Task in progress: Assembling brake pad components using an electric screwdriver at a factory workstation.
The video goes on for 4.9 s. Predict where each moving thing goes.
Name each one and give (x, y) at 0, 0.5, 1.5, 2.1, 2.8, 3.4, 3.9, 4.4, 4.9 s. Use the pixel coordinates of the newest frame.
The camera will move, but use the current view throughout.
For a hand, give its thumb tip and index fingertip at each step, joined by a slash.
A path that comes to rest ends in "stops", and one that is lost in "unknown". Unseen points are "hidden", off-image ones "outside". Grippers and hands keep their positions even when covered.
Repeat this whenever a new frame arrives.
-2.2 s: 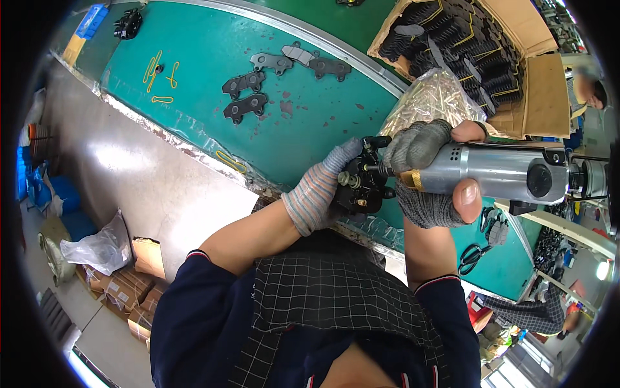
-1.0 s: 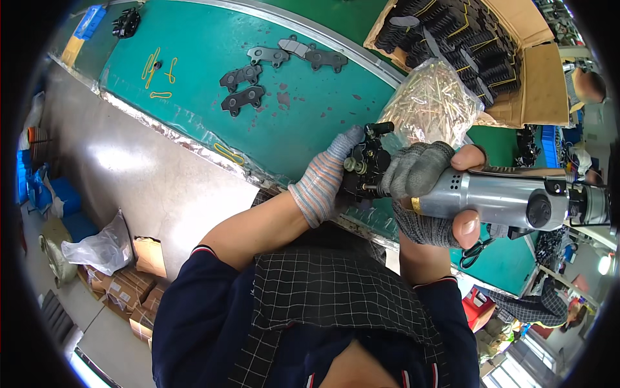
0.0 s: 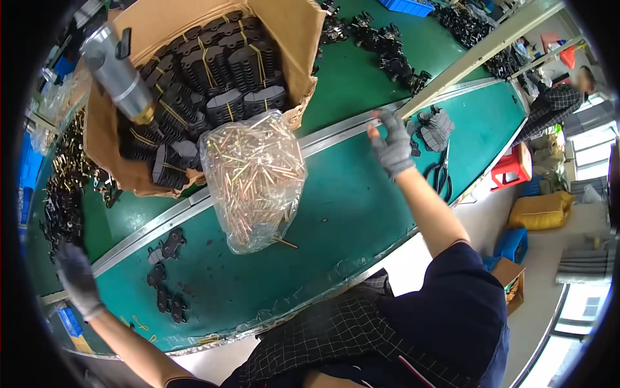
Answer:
black brake caliper: hidden (287, 65) (289, 255) (289, 260) (289, 260) (289, 260) (289, 260) (289, 250) (225, 294)
pair of dark brake pads: hidden hidden (373, 160) (392, 158) (353, 223) (306, 293) (309, 289) hidden hidden
left hand: (61, 258)/(63, 243) (274, 282)/(269, 267) (293, 263)/(265, 240) (231, 293)/(220, 287) (313, 255)/(312, 239) (298, 294)/(286, 278) (297, 299)/(287, 286) (288, 275)/(286, 261) (242, 286)/(213, 277)
right hand: (368, 125)/(374, 111) (285, 76)/(284, 55) (375, 170)/(385, 152) (395, 169)/(391, 154) (329, 255)/(325, 245) (324, 283)/(305, 276) (325, 281)/(318, 270) (308, 256)/(305, 246) (213, 255)/(219, 248)

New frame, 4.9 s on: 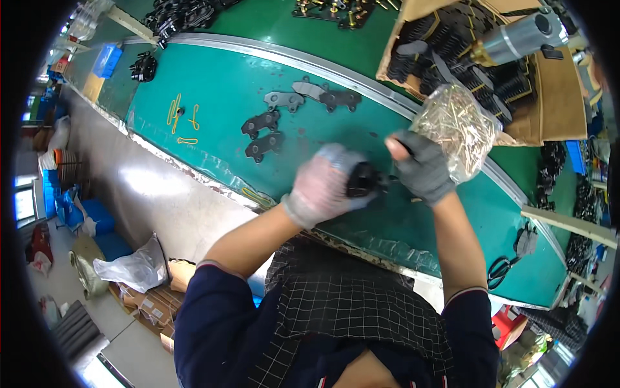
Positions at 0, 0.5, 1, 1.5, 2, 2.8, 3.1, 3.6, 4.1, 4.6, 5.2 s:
silver electric screwdriver: (518, 41) (518, 41) (518, 41) (518, 41) (518, 41) (518, 41) (518, 41) (518, 41) (520, 46) (498, 183) (507, 212)
black brake caliper: (363, 179) (319, 185) (357, 195) (367, 202) (375, 201) (380, 197) (375, 189) (375, 169) (367, 171) (375, 199) (387, 211)
brass guide pin: hidden hidden (413, 185) (401, 196) (396, 191) hidden hidden hidden (370, 163) (382, 187) (392, 198)
brass guide pin: hidden hidden hidden hidden hidden (399, 219) (408, 212) (383, 196) (371, 195) (379, 221) (388, 232)
left hand: (363, 189)/(362, 157) (306, 176)/(330, 172) (339, 165)/(362, 170) (350, 177)/(364, 176) (368, 172)/(388, 174) (367, 160)/(387, 168) (361, 153)/(380, 164) (360, 138)/(383, 148) (346, 135)/(379, 148) (359, 157)/(393, 168) (378, 166)/(403, 182)
right hand: (389, 145)/(388, 146) (406, 160)/(415, 154) (411, 192)/(412, 186) (404, 200)/(407, 189) (398, 196)/(404, 181) (386, 226)/(394, 209) (397, 214)/(402, 196) (379, 207)/(380, 185) (525, 49)/(531, 34) (477, 219)/(467, 113) (504, 254)/(508, 139)

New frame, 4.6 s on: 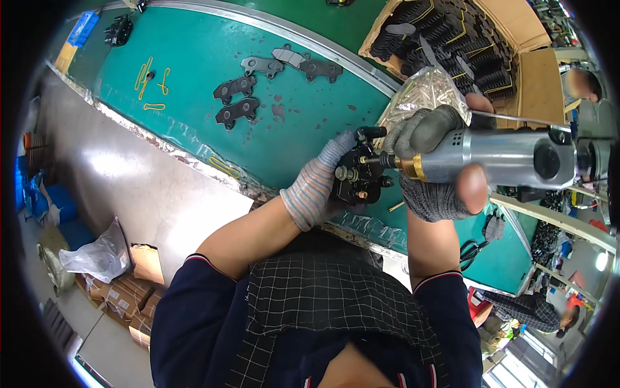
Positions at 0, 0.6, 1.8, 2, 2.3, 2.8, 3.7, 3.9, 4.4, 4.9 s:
silver electric screwdriver: (494, 158) (505, 193) (507, 236) (503, 236) (485, 231) (480, 223) (547, 73) stops
black brake caliper: (360, 171) (371, 182) (370, 178) (371, 175) (361, 173) (361, 168) (347, 164) (318, 102) hidden hidden
black brake caliper: hidden hidden hidden hidden hidden hidden hidden hidden (506, 166) (474, 144)
brass guide pin: (366, 160) (377, 171) hidden hidden hidden hidden hidden hidden hidden hidden
brass guide pin: (361, 195) (371, 206) (373, 201) (376, 198) (365, 194) (360, 190) hidden hidden hidden hidden
left hand: (347, 126)/(376, 143) (367, 136)/(386, 158) (364, 137)/(383, 143) (365, 138)/(383, 143) (350, 135)/(373, 142) (349, 136)/(370, 142) (342, 164)/(357, 138) (317, 118)/(325, 83) outside (421, 208)/(438, 194)
right hand: (479, 187)/(472, 89) (504, 222)/(507, 119) (491, 263)/(492, 155) (478, 251)/(488, 140) (448, 244)/(458, 151) (434, 235)/(432, 160) (506, 160)/(509, 151) (501, 162)/(518, 168) (511, 155)/(518, 171) (507, 161)/(522, 163)

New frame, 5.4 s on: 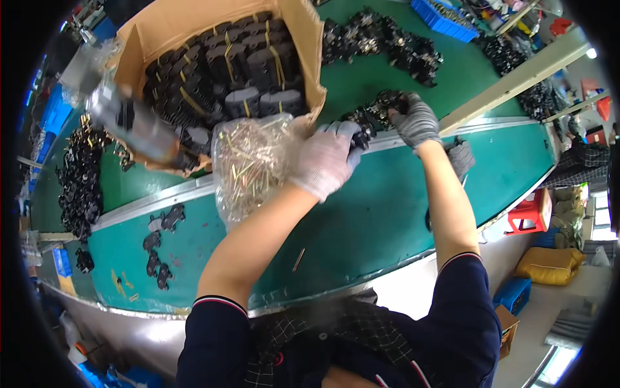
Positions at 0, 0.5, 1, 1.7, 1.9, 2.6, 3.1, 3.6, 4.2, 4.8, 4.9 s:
black brake caliper: (389, 105) (275, 244) (282, 249) (282, 249) (282, 249) (282, 249) (282, 249) (282, 249) (277, 242) (294, 231) (286, 248)
black brake caliper: (358, 126) (227, 271) (239, 228) (218, 242) stops
black brake pad: (173, 216) (173, 216) (173, 216) (173, 216) (173, 216) (176, 217) (201, 273) (280, 285) (274, 249) hidden hidden
gray brake pad: hidden hidden hidden hidden hidden (377, 200) (370, 217) (283, 284) (274, 255) hidden hidden
stack of gray brake pads: (461, 157) (461, 157) (464, 158) (428, 176) (394, 196) (370, 173) stops
left hand: (356, 151)/(352, 129) (247, 289)/(233, 269) (246, 260)/(228, 234) (365, 271)/(373, 248) (376, 254)/(379, 221) (177, 227)/(163, 218) (206, 280)/(197, 273) (272, 287)/(266, 275) (254, 260)/(251, 242) (292, 236)/(286, 209) (290, 256)/(276, 229)
right hand: (392, 113)/(402, 95) (278, 239)/(271, 211) (455, 169)/(460, 149) (430, 141)/(447, 135) (390, 156)/(407, 142) (377, 210)/(380, 196) (360, 226)/(367, 209) (295, 289)/(290, 277) (287, 257)/(289, 252) (316, 235)/(317, 225) (311, 262)/(307, 248)

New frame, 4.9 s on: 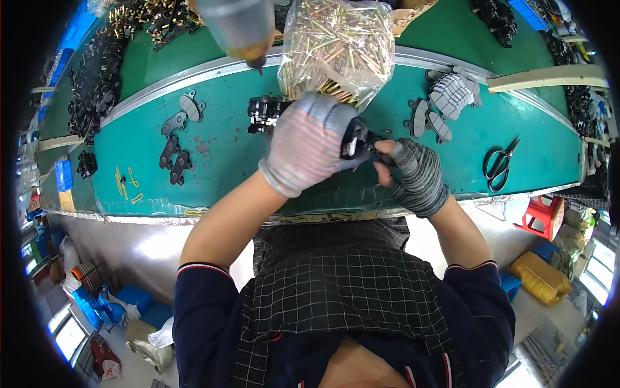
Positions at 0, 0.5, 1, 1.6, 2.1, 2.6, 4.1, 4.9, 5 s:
black brake caliper: (356, 141) (338, 175) (341, 157) (321, 170) (320, 182) (320, 154) (322, 142) (277, 180) (269, 181)
brass guide pin: (363, 161) (363, 161) (359, 153) (354, 145) (351, 123) (351, 123) hidden (344, 141) (342, 140)
left hand: (355, 154)/(355, 113) (323, 187)/(332, 171) (330, 179)/(342, 168) (315, 174)/(309, 150) (307, 206)/(309, 190) (300, 176)/(297, 160) (315, 179)/(324, 166) (295, 185)/(284, 159) (257, 176)/(276, 159)
right hand: (377, 166)/(382, 146) (354, 220)/(364, 186) (353, 197)/(357, 172) (354, 162)/(353, 141) (337, 206)/(336, 189) (340, 171)/(339, 159) (337, 161)/(334, 147) (353, 145)/(347, 133) (345, 128)/(341, 117)

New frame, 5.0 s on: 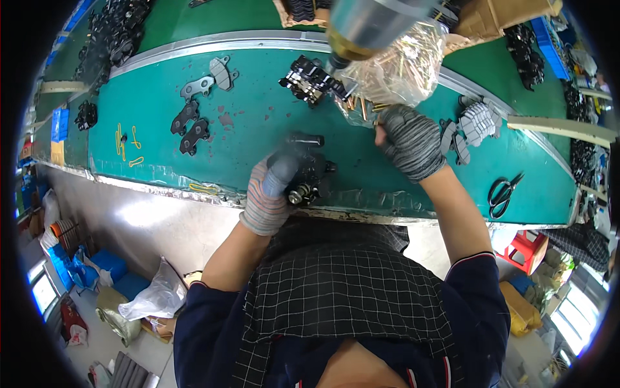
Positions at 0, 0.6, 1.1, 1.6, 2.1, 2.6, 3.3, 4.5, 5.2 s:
silver electric screwdriver: (373, 24) (373, 24) (373, 24) (373, 24) outside (453, 84) (506, 159) (482, 133) outside
black brake caliper: (306, 170) (315, 158) (343, 173) (335, 160) (306, 144) (320, 160) (329, 163) (323, 151) (94, 64)
brass guide pin: (372, 142) (365, 132) (352, 140) (338, 149) (301, 132) (319, 143) hidden hidden hidden
brass guide pin: hidden (380, 121) (363, 152) (343, 188) (312, 167) (329, 181) (339, 182) hidden hidden
left hand: (296, 162)/(311, 147) (282, 131)/(323, 130) (319, 141)/(353, 145) (306, 126)/(343, 128) (273, 114)/(315, 123) (287, 120)/(336, 129) (294, 125)/(343, 136) (290, 112)/(338, 119) (98, 51)/(98, 47)
right hand: (377, 131)/(375, 120) (367, 133)/(367, 117) (366, 169)/(362, 164) (341, 196)/(349, 186) outside (367, 121)/(317, 18) (471, 258)/(437, 42) (399, 221)/(368, 62) (418, 128)/(429, 107)

